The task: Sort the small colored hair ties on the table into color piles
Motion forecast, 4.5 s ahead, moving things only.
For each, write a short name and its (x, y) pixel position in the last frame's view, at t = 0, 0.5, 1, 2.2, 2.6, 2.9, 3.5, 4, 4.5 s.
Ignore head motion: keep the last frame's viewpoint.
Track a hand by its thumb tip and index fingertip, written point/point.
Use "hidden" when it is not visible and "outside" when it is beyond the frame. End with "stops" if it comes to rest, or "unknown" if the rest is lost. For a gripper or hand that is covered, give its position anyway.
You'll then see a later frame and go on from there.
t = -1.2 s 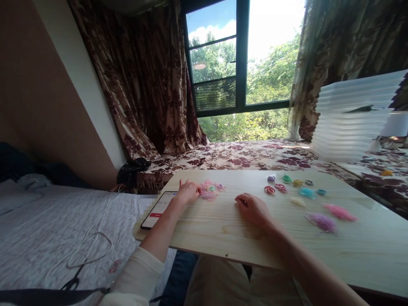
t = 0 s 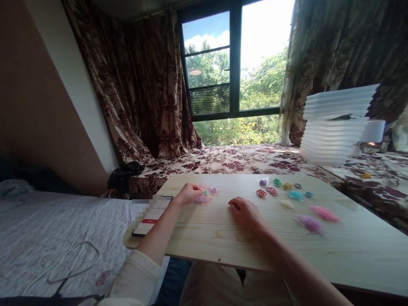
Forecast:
dark red hair tie: hidden hidden (209, 200) (216, 194) (228, 201) (231, 200) (259, 184) (258, 189) hidden
left hand: (202, 193)/(201, 193) (207, 194)/(206, 195) (209, 191)/(210, 190) (215, 192)/(215, 196) (226, 198)/(227, 202) (223, 200)/(226, 200) (222, 200)/(225, 201) (220, 198)/(223, 200) (205, 193)/(208, 193)
right hand: (232, 203)/(228, 206) (232, 203)/(228, 206) (232, 204)/(228, 206) (231, 202)/(228, 204) (231, 201)/(229, 205) (234, 198)/(231, 201) (262, 182)/(261, 184) (260, 186)/(260, 189) (231, 199)/(228, 202)

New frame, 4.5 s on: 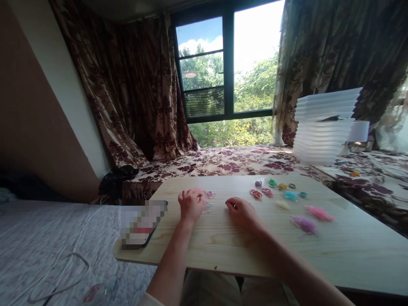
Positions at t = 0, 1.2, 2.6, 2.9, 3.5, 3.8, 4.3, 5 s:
tiny light blue hair tie: hidden hidden hidden (220, 206) (251, 198) (264, 194) (290, 188) hidden
left hand: (200, 196)/(203, 196) (204, 205)/(206, 207) (215, 205)/(218, 206) (216, 207)/(219, 208) (210, 202)/(214, 203) (209, 202)/(213, 203) (208, 201)/(212, 203) (202, 201)/(208, 203)
right hand: (227, 202)/(223, 205) (228, 203)/(224, 207) (227, 204)/(223, 204) (225, 206)/(222, 205) (226, 206)/(224, 208) (230, 203)/(226, 207) (291, 186)/(291, 193) (237, 194)/(234, 197)

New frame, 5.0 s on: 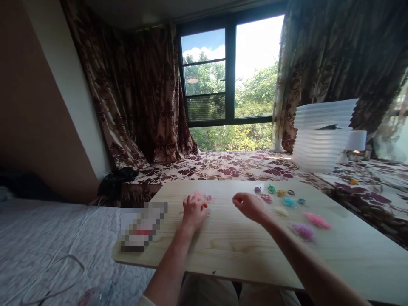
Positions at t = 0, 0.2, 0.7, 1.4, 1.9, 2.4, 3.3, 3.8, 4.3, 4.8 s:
tiny light blue hair tie: hidden hidden hidden hidden hidden (216, 209) (230, 204) (239, 201) (291, 199) hidden
left hand: (202, 205)/(208, 207) (203, 207)/(209, 212) (203, 207)/(208, 210) (208, 207)/(209, 211) (210, 207)/(211, 211) (212, 205)/(214, 207) (207, 206)/(210, 208) (204, 202)/(209, 201) stops
right hand: (237, 199)/(234, 202) (225, 208)/(221, 210) (225, 209)/(222, 212) (225, 210)/(221, 212) (222, 211)/(220, 212) (220, 210)/(219, 212) (223, 207)/(221, 211) (242, 199)/(240, 204) (295, 199)/(292, 204) (261, 190)/(260, 192)

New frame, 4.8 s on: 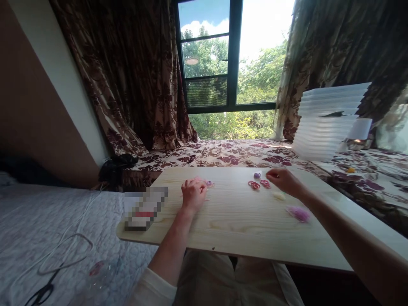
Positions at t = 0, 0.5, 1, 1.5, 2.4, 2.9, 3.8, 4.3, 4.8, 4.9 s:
left hand: (203, 188)/(205, 189) (205, 193)/(207, 196) (206, 194)/(207, 198) (213, 194)/(215, 196) (219, 197)/(221, 190) (218, 195)/(219, 198) (213, 191)/(215, 194) stops
right hand: (260, 176)/(259, 179) (225, 195)/(222, 198) (225, 196)/(221, 197) (223, 197)/(220, 193) (224, 194)/(221, 199) stops

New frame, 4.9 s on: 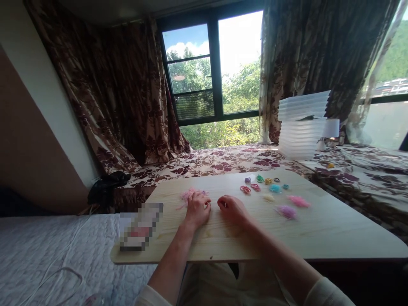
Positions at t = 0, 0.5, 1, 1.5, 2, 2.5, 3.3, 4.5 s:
tiny pink hair tie: hidden hidden (215, 203) (224, 200) (233, 198) (285, 195) hidden hidden
left hand: (208, 203)/(211, 203) (208, 202)/(211, 203) (211, 203)/(214, 204) (207, 202)/(211, 200) (207, 202)/(211, 200) (207, 202)/(210, 202) (206, 201)/(210, 201) (194, 204)/(197, 208)
right hand: (220, 202)/(217, 206) (220, 202)/(217, 205) (220, 203)/(217, 205) (220, 202)/(217, 206) (234, 197)/(232, 201) (284, 194)/(283, 197) (275, 192)/(272, 196) (219, 202)/(217, 205)

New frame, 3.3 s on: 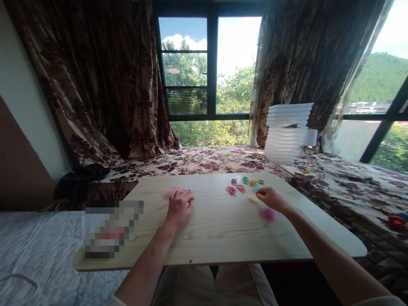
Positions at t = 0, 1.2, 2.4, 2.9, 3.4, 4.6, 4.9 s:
left hand: (190, 200)/(194, 200) (177, 203)/(180, 206) (175, 199)/(176, 203) (185, 198)/(188, 199) (193, 202)/(196, 199) (193, 202)/(195, 198) (190, 201)/(193, 200)
right hand: (258, 193)/(255, 197) (204, 201)/(201, 204) (204, 202)/(201, 205) (203, 201)/(200, 203) (202, 202)/(197, 197) (201, 202)/(198, 203) (201, 201)/(199, 204)

